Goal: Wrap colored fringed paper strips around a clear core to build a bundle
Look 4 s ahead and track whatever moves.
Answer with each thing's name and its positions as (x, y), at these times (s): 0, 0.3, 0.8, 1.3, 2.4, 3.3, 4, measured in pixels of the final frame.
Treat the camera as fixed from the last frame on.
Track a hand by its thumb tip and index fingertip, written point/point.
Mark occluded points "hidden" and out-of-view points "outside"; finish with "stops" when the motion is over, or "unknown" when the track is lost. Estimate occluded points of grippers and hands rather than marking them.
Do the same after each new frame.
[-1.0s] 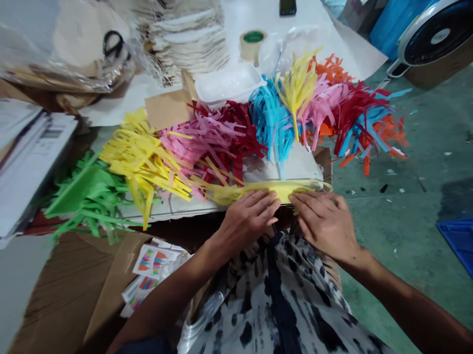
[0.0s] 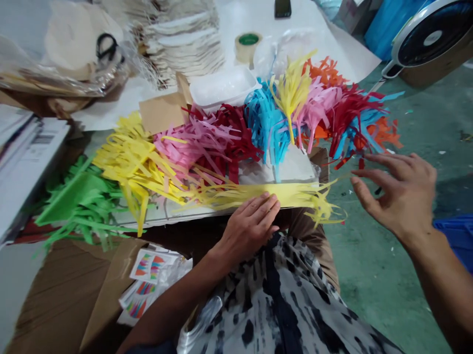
yellow fringed paper strip: (275, 195) (274, 193) (274, 194) (272, 192) (265, 190) (276, 191) (271, 193)
left hand: (279, 228)/(283, 205) (272, 221)/(277, 209) (266, 205)/(266, 201) (257, 190)/(251, 194) (228, 196)/(239, 202) (264, 195)/(263, 197) (256, 191)/(251, 195)
right hand: (347, 186)/(350, 179) (288, 220)/(276, 206) (292, 204)/(290, 201) (290, 195)/(294, 196) (305, 202)/(294, 198) (291, 193)/(289, 192) (289, 190)/(293, 192)

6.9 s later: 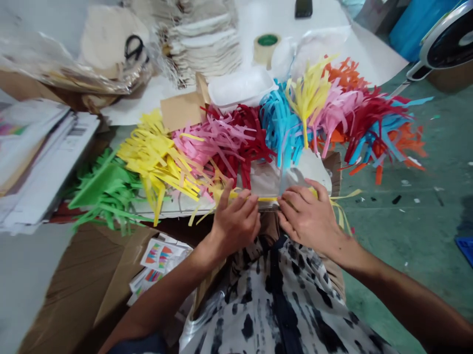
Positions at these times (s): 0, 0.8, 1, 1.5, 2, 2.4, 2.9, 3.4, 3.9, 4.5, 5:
yellow fringed paper strip: (269, 200) (261, 235) (258, 243) (259, 241) (269, 231) (263, 229) (236, 203) (220, 199) (218, 204) (208, 204) (222, 202)
left hand: (257, 212)/(262, 205) (264, 212)/(274, 212) (263, 218)/(277, 224) (274, 218)/(271, 227) (276, 206)/(272, 211) (273, 203)/(267, 210) (243, 172)/(241, 178) (218, 163)/(224, 167) (209, 166)/(217, 172) (228, 184)/(230, 183) (240, 190)/(230, 184)
right hand: (280, 209)/(278, 205) (287, 199)/(269, 198) (287, 204)/(266, 205) (284, 204)/(265, 207) (270, 192)/(271, 197) (270, 193)/(264, 191) (239, 110)/(240, 117) (242, 100)/(244, 98) (207, 127)/(214, 130) (225, 180)/(229, 183) (233, 188)/(236, 184)

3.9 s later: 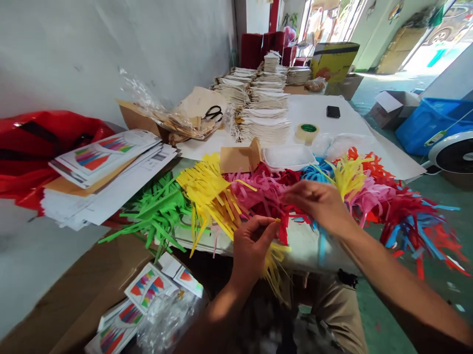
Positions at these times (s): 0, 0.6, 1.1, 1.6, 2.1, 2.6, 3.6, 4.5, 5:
yellow fringed paper strip: (275, 258) (264, 247) (268, 247) (285, 263) (369, 151) (347, 170) stops
left hand: (280, 223)/(279, 227) (299, 245)/(298, 243) (307, 253)/(295, 244) (325, 262)/(309, 281) (258, 245)/(261, 241) (142, 220)/(136, 221) (126, 218)/(122, 227) (134, 222)/(133, 231) (138, 222)/(137, 225)
right hand: (283, 193)/(282, 192) (300, 242)/(301, 245) (304, 251)/(301, 245) (338, 245)/(329, 248) (351, 195)/(347, 188) (264, 213)/(262, 207) (167, 207)/(158, 199) (183, 215)/(181, 213) (186, 218)/(185, 218)

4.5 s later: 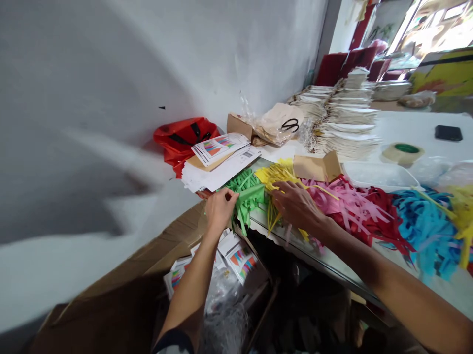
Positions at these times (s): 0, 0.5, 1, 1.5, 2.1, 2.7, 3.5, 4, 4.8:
green fringed paper strip: (248, 193) (249, 191) (248, 186) (262, 173) (345, 234) outside (423, 294) (422, 292) (416, 292)
left hand: (238, 193)/(235, 200) (240, 194)/(239, 196) (242, 171)/(238, 174) (273, 134)/(267, 141) (426, 201)/(380, 195) outside/(399, 333) (425, 325)/(443, 322) (406, 291)/(403, 296) (395, 277)/(393, 270)
right hand: (276, 198)/(271, 197) (277, 201)/(273, 202) (277, 197)/(273, 198) (284, 202)/(277, 201) outside/(397, 165) outside (460, 348)/(451, 298) outside/(454, 321) (452, 300)/(456, 309)

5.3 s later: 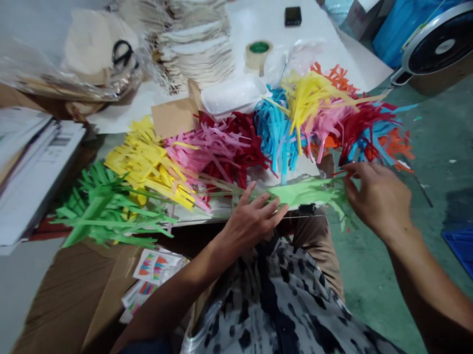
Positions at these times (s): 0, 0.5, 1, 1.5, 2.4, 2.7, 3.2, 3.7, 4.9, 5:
green fringed paper strip: (290, 194) (275, 199) (288, 197) (281, 196) (280, 195) (267, 197) (285, 194) (280, 192) stops
left hand: (275, 215)/(289, 208) (239, 212)/(257, 214) (290, 221)/(293, 204) (269, 204)/(270, 203) (270, 203)/(279, 197) (229, 204)/(238, 209) (276, 200)/(278, 199) (266, 194)/(261, 197) (282, 208)/(282, 192) (279, 207)/(278, 193)
right hand: (345, 179)/(339, 169) (302, 214)/(290, 203) (302, 207)/(292, 202) (297, 198)/(298, 198) (294, 201)/(281, 196) (306, 203)/(295, 198) (300, 199)/(292, 198) (298, 190)/(298, 190) (297, 198)/(287, 197) (297, 197)/(287, 196)

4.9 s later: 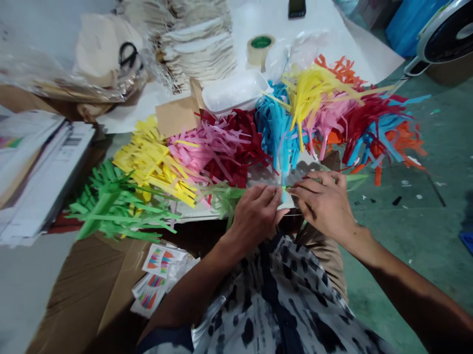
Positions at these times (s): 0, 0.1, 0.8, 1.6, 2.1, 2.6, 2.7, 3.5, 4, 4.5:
green fringed paper strip: (284, 190) (281, 190) (280, 190) (279, 188) (277, 207) (277, 233) (279, 245) (265, 249) (216, 221) (198, 212)
left hand: (282, 205)/(282, 189) (279, 205)/(278, 190) (275, 192)/(273, 193) (257, 189)/(266, 185) (269, 221)/(276, 210) (281, 229)/(281, 218) (285, 235)/(285, 225) (268, 224)/(259, 227) (222, 196)/(215, 195) (194, 179)/(200, 179)
right hand: (297, 195)/(287, 194) (298, 194)/(288, 194) (289, 191)/(288, 187) (296, 184)/(291, 180) (283, 217)/(276, 209) (296, 218)/(283, 219) (299, 222)/(283, 225) (259, 216)/(259, 219) (220, 120)/(223, 125) (226, 107)/(228, 105)

